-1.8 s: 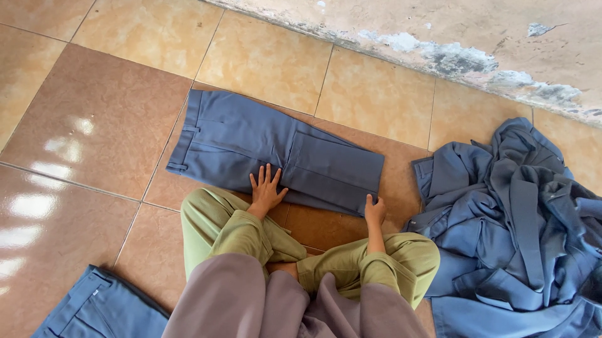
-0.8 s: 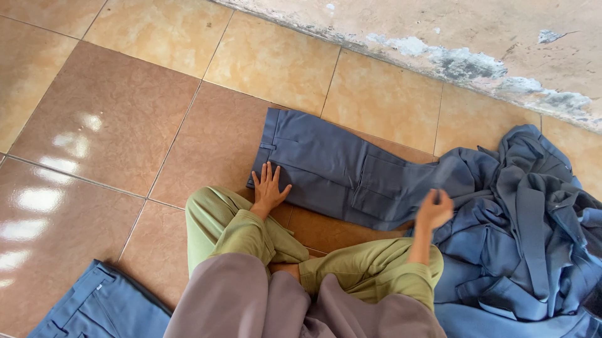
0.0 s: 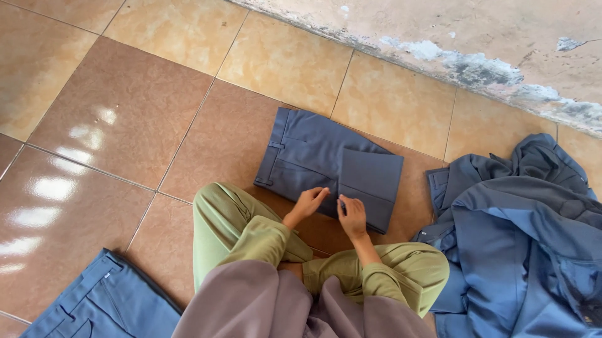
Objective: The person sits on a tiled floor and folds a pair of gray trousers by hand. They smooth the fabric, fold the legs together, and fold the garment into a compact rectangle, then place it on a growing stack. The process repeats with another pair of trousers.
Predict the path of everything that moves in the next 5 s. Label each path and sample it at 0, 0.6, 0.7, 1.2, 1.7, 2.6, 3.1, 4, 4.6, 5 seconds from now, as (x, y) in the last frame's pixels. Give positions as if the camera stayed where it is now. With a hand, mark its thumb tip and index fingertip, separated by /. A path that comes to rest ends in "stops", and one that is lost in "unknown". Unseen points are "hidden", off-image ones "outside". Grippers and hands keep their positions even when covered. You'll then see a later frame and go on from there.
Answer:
gray-blue trousers with flap pocket: (329, 167) (322, 166) (318, 164) (314, 161) (320, 161) (322, 157) (340, 164) stops
left hand: (330, 191)/(330, 193) (292, 163)/(289, 160) (282, 155)/(280, 152) (297, 198)/(297, 168) (284, 176)/(286, 161) (308, 215)/(319, 201) (292, 186)/(304, 175) (307, 185)/(296, 183) (314, 187)/(299, 181) (303, 192)/(295, 189)
right hand: (339, 201)/(340, 197) (368, 196)/(376, 195) (363, 197)/(372, 195) (350, 202)/(360, 186) (336, 215)/(335, 214) (358, 200)/(354, 191) (333, 220)/(339, 216) (362, 202)/(372, 204) (353, 201)/(362, 200) (354, 203)/(365, 198)

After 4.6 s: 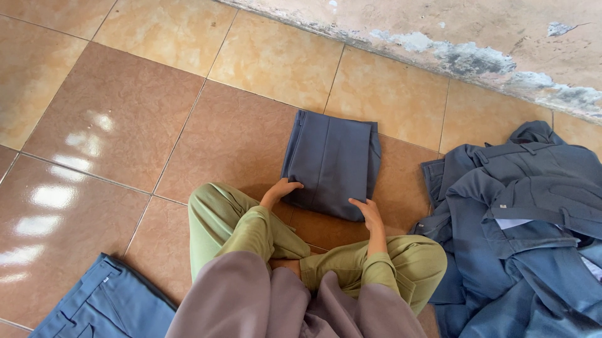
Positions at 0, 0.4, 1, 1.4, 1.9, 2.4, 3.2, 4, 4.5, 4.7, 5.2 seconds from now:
gray-blue trousers with flap pocket: (332, 164) (331, 165) (331, 165) (330, 164) (329, 163) (362, 156) (341, 156) (328, 167) stops
left hand: (307, 186)/(292, 181) (296, 191)/(289, 189) (293, 185)/(284, 186) (288, 182)/(284, 182) (312, 204)/(309, 176) (343, 214)/(351, 189) (297, 180)/(288, 175) (287, 189)/(277, 184) (292, 180)/(286, 176) (294, 183)/(287, 179) (299, 192)/(288, 189)
right hand: (346, 198)/(355, 196) (347, 201)/(358, 195) (350, 198)/(357, 196) (357, 198)/(362, 199) (351, 197)/(369, 190) (357, 176)/(369, 162) (341, 179)/(347, 173) (356, 215)/(361, 212) (361, 199)/(365, 195) (366, 196)/(370, 194) (352, 201)/(361, 202)

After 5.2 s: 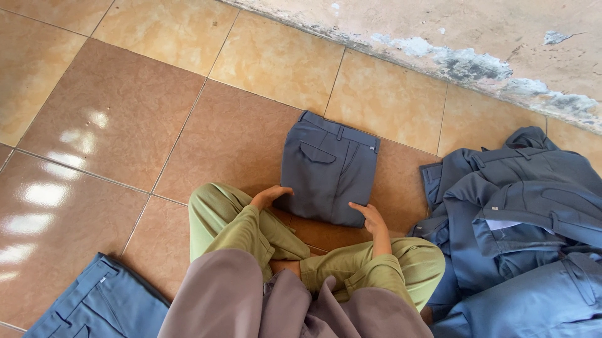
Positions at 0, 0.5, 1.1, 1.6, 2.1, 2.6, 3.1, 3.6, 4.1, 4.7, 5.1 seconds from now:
gray-blue trousers with flap pocket: (328, 169) (328, 169) (329, 169) (328, 168) (328, 169) (324, 181) (332, 182) (311, 165) (209, 200) (41, 324) outside
left hand: (297, 192)/(286, 189) (292, 185)/(285, 184) (298, 193)/(291, 188) (294, 189)/(285, 187) (286, 181)/(278, 177) (295, 176)/(286, 177) (296, 160)/(295, 162) (252, 154)/(257, 158) (115, 224)/(128, 228) outside outside
right hand: (349, 202)/(358, 203) (352, 197)/(359, 202) (347, 206)/(354, 201) (350, 198)/(357, 201) (354, 194)/(367, 194) (353, 196)/(366, 201) (361, 185)/(369, 187) (357, 169)/(367, 164) (273, 179)/(276, 164) (114, 237)/(108, 220) (129, 308)/(142, 293)

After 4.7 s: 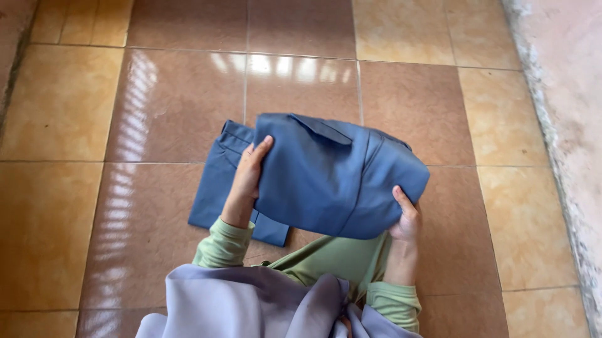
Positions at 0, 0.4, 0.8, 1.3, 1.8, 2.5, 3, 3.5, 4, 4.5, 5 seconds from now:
gray-blue trousers with flap pocket: (337, 176) (255, 169) (256, 171) (280, 159) (277, 162) stops
folded blue trousers: (224, 183) (224, 183) (249, 230) (284, 213) (279, 217) (279, 217) (279, 217) hidden hidden hidden hidden
left hand: (272, 134)/(274, 142) (209, 165)/(199, 162) (218, 188)/(203, 185) (251, 182)/(238, 179) (233, 181)/(231, 184) (237, 192)/(233, 188) (240, 208)/(232, 207) (238, 203)/(232, 213) (244, 194)/(238, 193) (241, 193)/(236, 193) (241, 187)/(234, 185)
right hand: (398, 187)/(403, 174) (288, 191)/(295, 191) (281, 206)/(291, 202) (322, 186)/(329, 183) (317, 195)/(322, 186) (320, 196)/(327, 190) (314, 204)/(321, 203) (320, 203)/(326, 201) (315, 202)/(323, 201) (314, 208)/(323, 201) (316, 201)/(328, 191)

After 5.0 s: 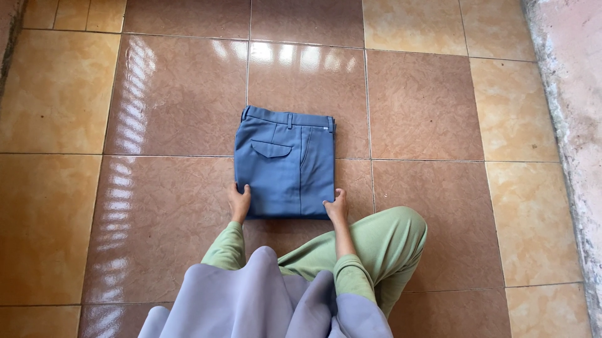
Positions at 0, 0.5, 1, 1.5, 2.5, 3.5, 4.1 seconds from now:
left hand: (247, 184)/(239, 182) (249, 189)/(240, 183) (286, 187)/(270, 164) (290, 188)/(278, 170) (409, 193)/(406, 164) outside outside
right hand: (323, 201)/(336, 190) (322, 205)/(334, 198) (297, 196)/(304, 176) (299, 199)/(304, 179) (440, 218)/(468, 209) outside outside

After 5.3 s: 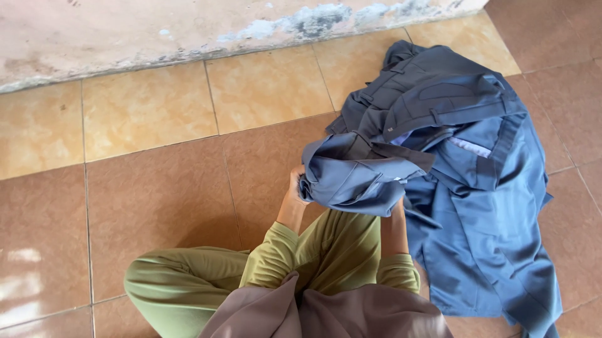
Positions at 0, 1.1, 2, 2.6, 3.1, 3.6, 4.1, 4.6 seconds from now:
gray-blue trousers with red label: (359, 176) (224, 191) (226, 196) (225, 199) (220, 202) (212, 199) (216, 196) (223, 196)
left hand: (300, 161)/(297, 161) (229, 191)/(191, 184) (247, 220)/(247, 209) (199, 209)/(203, 207) (187, 207)/(176, 205) (162, 211)/(160, 207) (181, 209)/(180, 207) (183, 203)/(177, 200)
right hand: (354, 198)/(378, 183) (282, 211)/(277, 199) (243, 168)/(254, 148) (262, 174)/(258, 162) (266, 198)/(258, 175) (261, 182)/(261, 176) (269, 151)/(268, 149) (284, 161)/(285, 164)

